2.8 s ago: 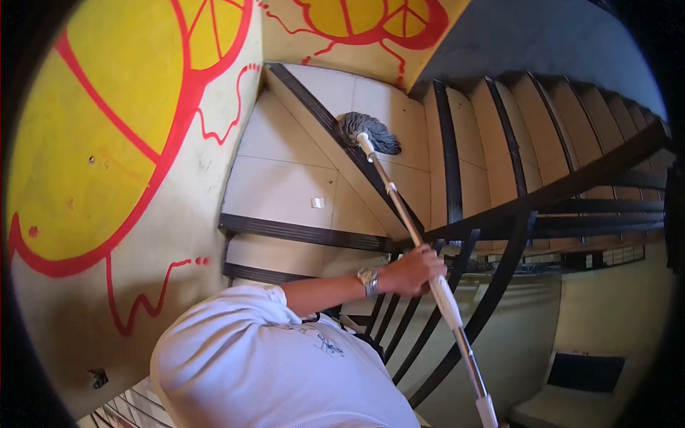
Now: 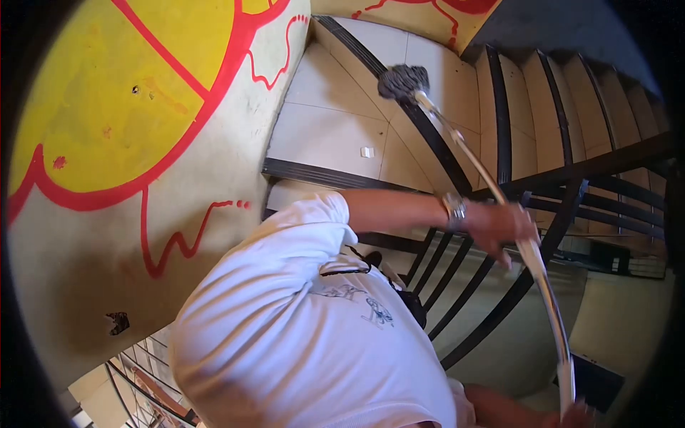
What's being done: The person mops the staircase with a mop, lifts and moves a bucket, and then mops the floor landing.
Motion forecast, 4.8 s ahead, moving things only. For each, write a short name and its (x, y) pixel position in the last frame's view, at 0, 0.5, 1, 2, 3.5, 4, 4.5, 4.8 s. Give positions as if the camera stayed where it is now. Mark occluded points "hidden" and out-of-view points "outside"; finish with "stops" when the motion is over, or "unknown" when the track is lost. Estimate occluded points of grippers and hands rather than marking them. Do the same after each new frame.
grey string mop with metal and white handle: (495, 190) (478, 172) (460, 154) (370, 80) (509, 184) (436, 167) (377, 158) (323, 126)

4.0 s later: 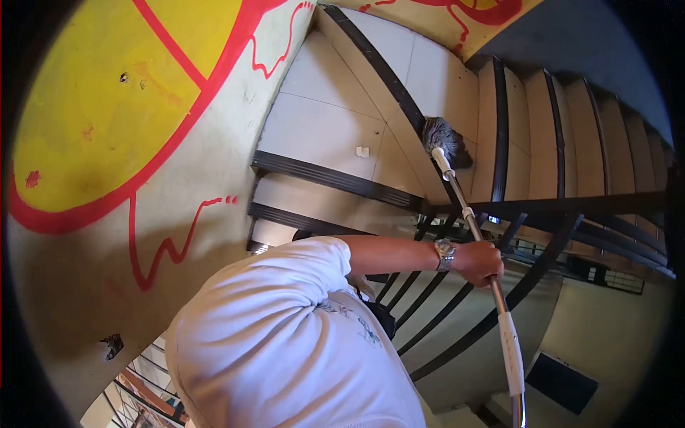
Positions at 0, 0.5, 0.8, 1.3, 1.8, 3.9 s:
grey string mop with metal and white handle: (457, 198) (394, 178) (340, 137) (356, 158) (393, 205) (420, 192)

